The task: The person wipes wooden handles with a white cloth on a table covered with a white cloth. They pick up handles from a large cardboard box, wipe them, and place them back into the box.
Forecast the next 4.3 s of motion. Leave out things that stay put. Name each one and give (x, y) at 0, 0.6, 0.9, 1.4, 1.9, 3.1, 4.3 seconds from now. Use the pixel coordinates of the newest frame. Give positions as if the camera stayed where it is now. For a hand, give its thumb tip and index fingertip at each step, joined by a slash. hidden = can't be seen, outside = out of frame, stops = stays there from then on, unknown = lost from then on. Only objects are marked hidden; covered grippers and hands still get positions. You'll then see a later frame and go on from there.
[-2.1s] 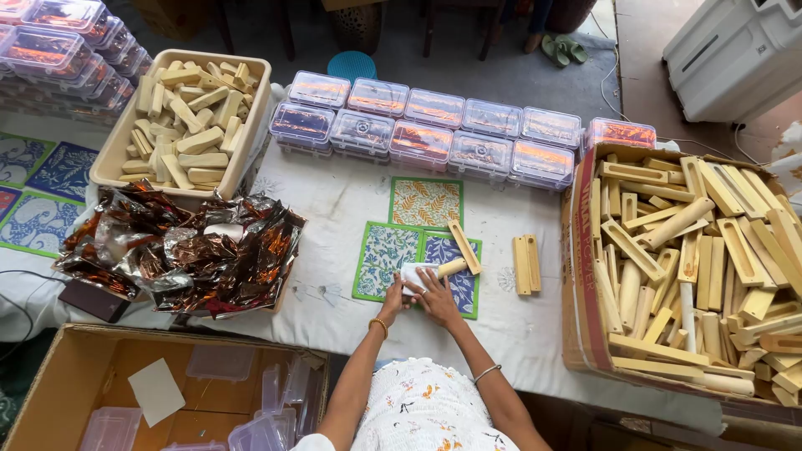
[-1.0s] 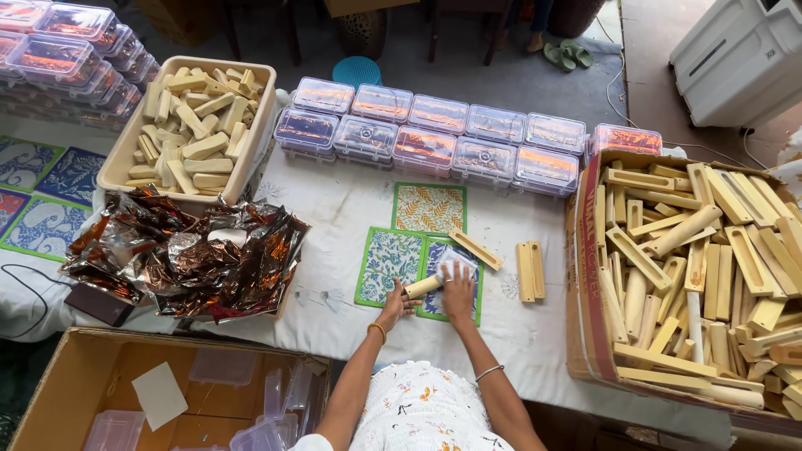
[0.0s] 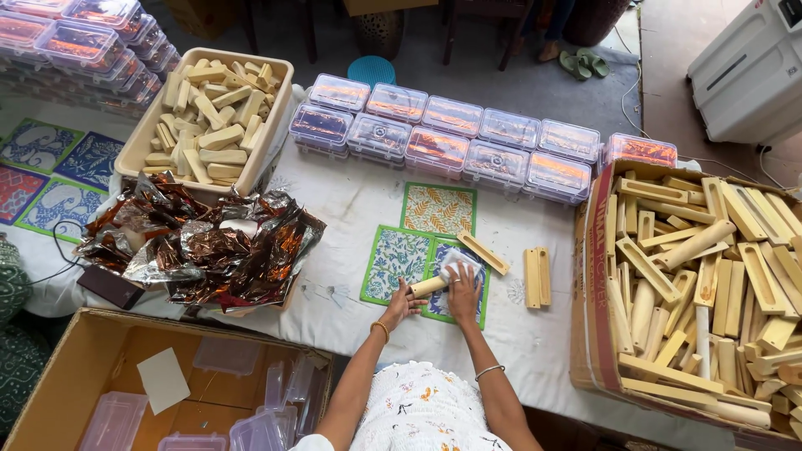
white wiping cloth: (460, 266) (454, 265) (462, 270) (462, 280) (442, 281) (438, 277) (469, 281)
left hand: (401, 275)/(423, 283) (417, 283)/(423, 280) (423, 287)/(425, 278) (426, 295)/(423, 280) (426, 292)/(423, 279) (430, 289)/(425, 276) (432, 281)/(430, 275)
right hand: (447, 279)/(443, 265) (449, 287)/(439, 268) (455, 285)/(449, 266) (457, 288)/(453, 276) (439, 290)/(434, 279) (437, 285)/(431, 276) (469, 286)/(471, 276)

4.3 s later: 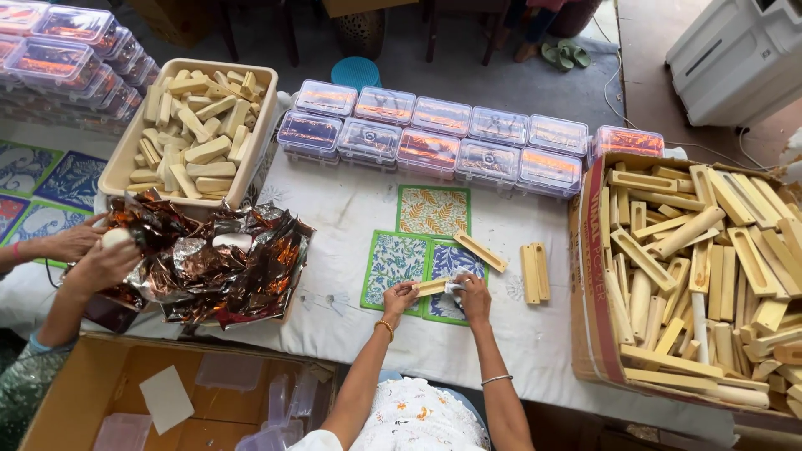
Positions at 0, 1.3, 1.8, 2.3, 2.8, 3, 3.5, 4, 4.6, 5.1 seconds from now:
white wiping cloth: (455, 286) (454, 288) (456, 282) (432, 291) (468, 265) (435, 277) (465, 271) (435, 279) (476, 283) (427, 292)
right hand: (455, 290)/(456, 281) (455, 290)/(454, 281) (458, 283)/(452, 278) (438, 290)/(434, 284) (469, 272)/(464, 263) (444, 287)/(433, 276) (461, 283)/(456, 274) (440, 288)/(432, 278) (481, 286)/(478, 280) (434, 294)/(429, 288)

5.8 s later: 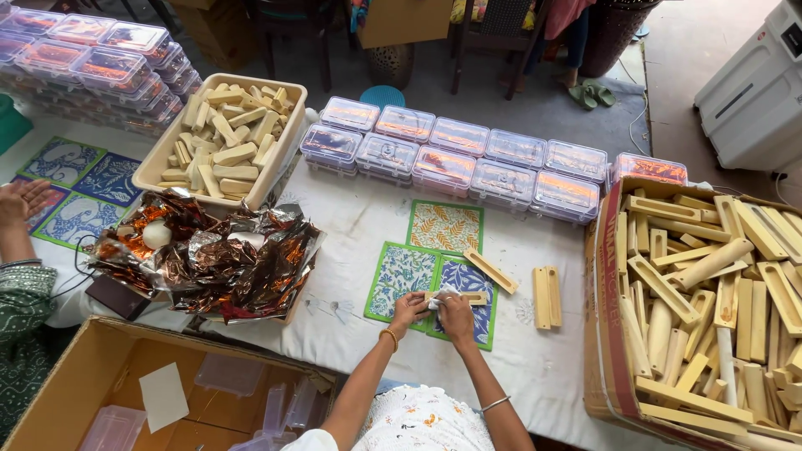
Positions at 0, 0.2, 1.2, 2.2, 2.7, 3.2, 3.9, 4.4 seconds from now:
white wiping cloth: (437, 298) (439, 299) (449, 302) (456, 293) (471, 292) (452, 293) (433, 294) (459, 297)
left hand: (428, 301)/(427, 293) (429, 300)/(428, 293) (429, 303)/(428, 295) (431, 302)/(431, 295) (426, 302)/(425, 296) (416, 293)/(425, 294) (416, 289)/(424, 294) (419, 298)/(422, 295)
right hand: (441, 303)/(438, 297) (442, 303)/(440, 297) (451, 306)/(447, 299) (453, 306)/(448, 289) (464, 308)/(464, 286) (437, 311)/(445, 287) (419, 316)/(426, 289) (458, 306)/(454, 296)

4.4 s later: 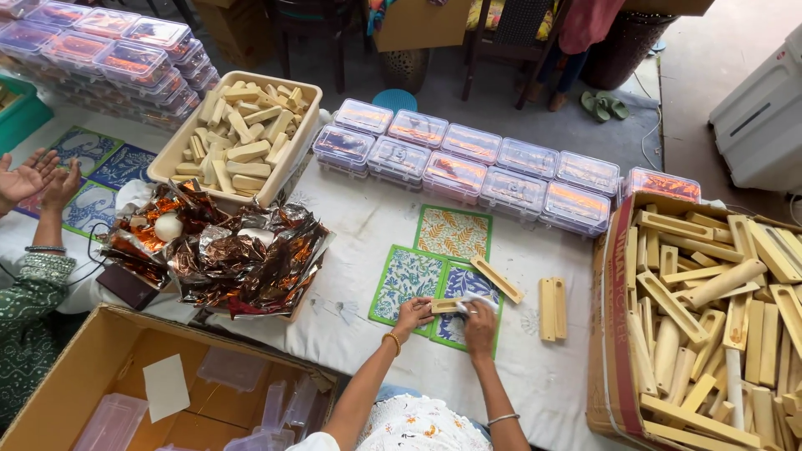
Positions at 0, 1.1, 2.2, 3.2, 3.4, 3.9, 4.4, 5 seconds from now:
slotted wooden handle: (457, 304) (462, 301) (462, 306) (467, 308) (465, 308) (476, 309) (467, 311) (468, 311)
white wiping cloth: (472, 303) (438, 297) (447, 300) (451, 306) (480, 302) (453, 307) (476, 307) (494, 304)
left hand: (431, 302)/(434, 299) (422, 289)/(432, 299) (435, 301)/(434, 294) (440, 309)/(436, 293) (443, 310)/(438, 292) (442, 299)/(444, 294) (439, 301)/(442, 296) (455, 316)/(450, 304)
right hand: (471, 312)/(468, 302) (430, 312)/(428, 293) (452, 302)/(445, 292) (449, 315)/(443, 299) (475, 307)/(472, 293) (453, 321)/(443, 302) (468, 315)/(467, 295) (491, 312)/(492, 295)

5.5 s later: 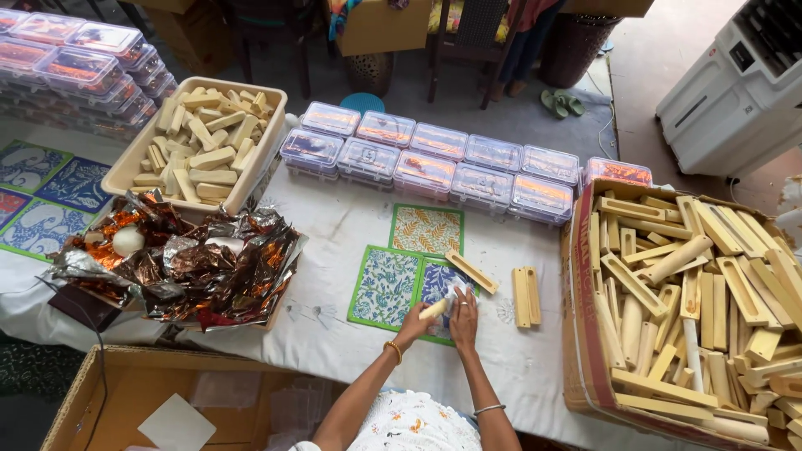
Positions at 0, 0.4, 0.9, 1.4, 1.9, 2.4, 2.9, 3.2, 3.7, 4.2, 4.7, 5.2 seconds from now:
slotted wooden handle: (439, 306) (433, 298) (445, 310) (456, 316) (454, 313) (450, 305) (453, 304) (446, 321) (454, 299) (452, 316) (452, 313) (459, 311)
white wiping cloth: (456, 293) (443, 288) (470, 296) (476, 298) (470, 294) (455, 293) (449, 301) (475, 300) (443, 305) (460, 297) (465, 297) (462, 306)
left hand: (438, 317)/(434, 308) (431, 303)/(430, 301) (431, 304)/(437, 310) (450, 324)/(448, 311) (438, 318)/(449, 320) (438, 310)/(443, 318) (437, 314)/(448, 323) (433, 327)/(432, 332) (442, 316)/(426, 311) (432, 320)/(440, 333) (439, 329)/(437, 342) (436, 320)/(433, 337)
right hand: (457, 298)/(456, 285) (439, 295)/(437, 285) (482, 285)/(475, 304) (481, 291)/(476, 295) (484, 289)/(466, 279) (456, 293)/(448, 289) (448, 293)/(445, 297) (469, 286)/(469, 287) (450, 285)/(447, 289) (466, 297)/(455, 290) (470, 289)/(462, 297) (478, 290)/(472, 298)

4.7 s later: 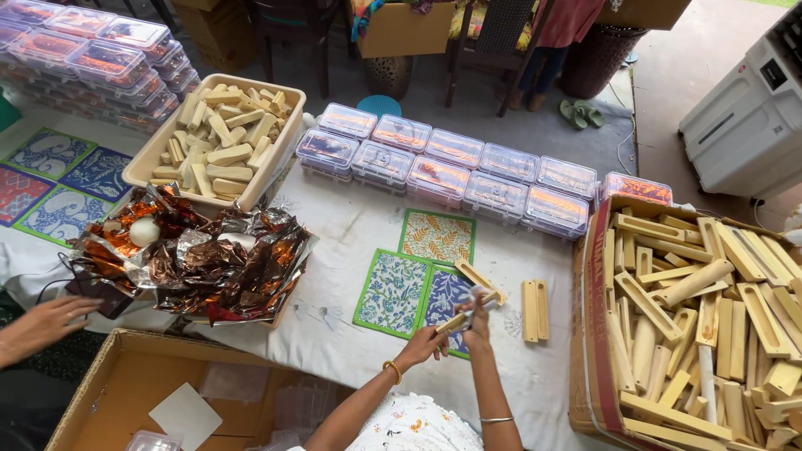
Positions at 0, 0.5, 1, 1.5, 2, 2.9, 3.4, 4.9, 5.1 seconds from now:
white wiping cloth: (477, 301) (475, 309) (489, 305) (465, 306) (491, 309) (494, 314) (456, 318) (456, 321) (455, 324)
left hand: (450, 331)/(447, 344) (446, 322)/(444, 339) (448, 327)/(447, 343) (453, 319)/(442, 323) (451, 336)/(446, 355) (448, 316)/(450, 336) (453, 325)/(451, 346) stops
right hand: (482, 293)/(474, 301) (491, 294)/(484, 302) (487, 291)/(486, 303) (468, 287)/(468, 300) (497, 292)/(491, 301) (521, 305)/(500, 295) (462, 294)/(457, 303) (470, 290)/(469, 302) (462, 291)/(463, 303)

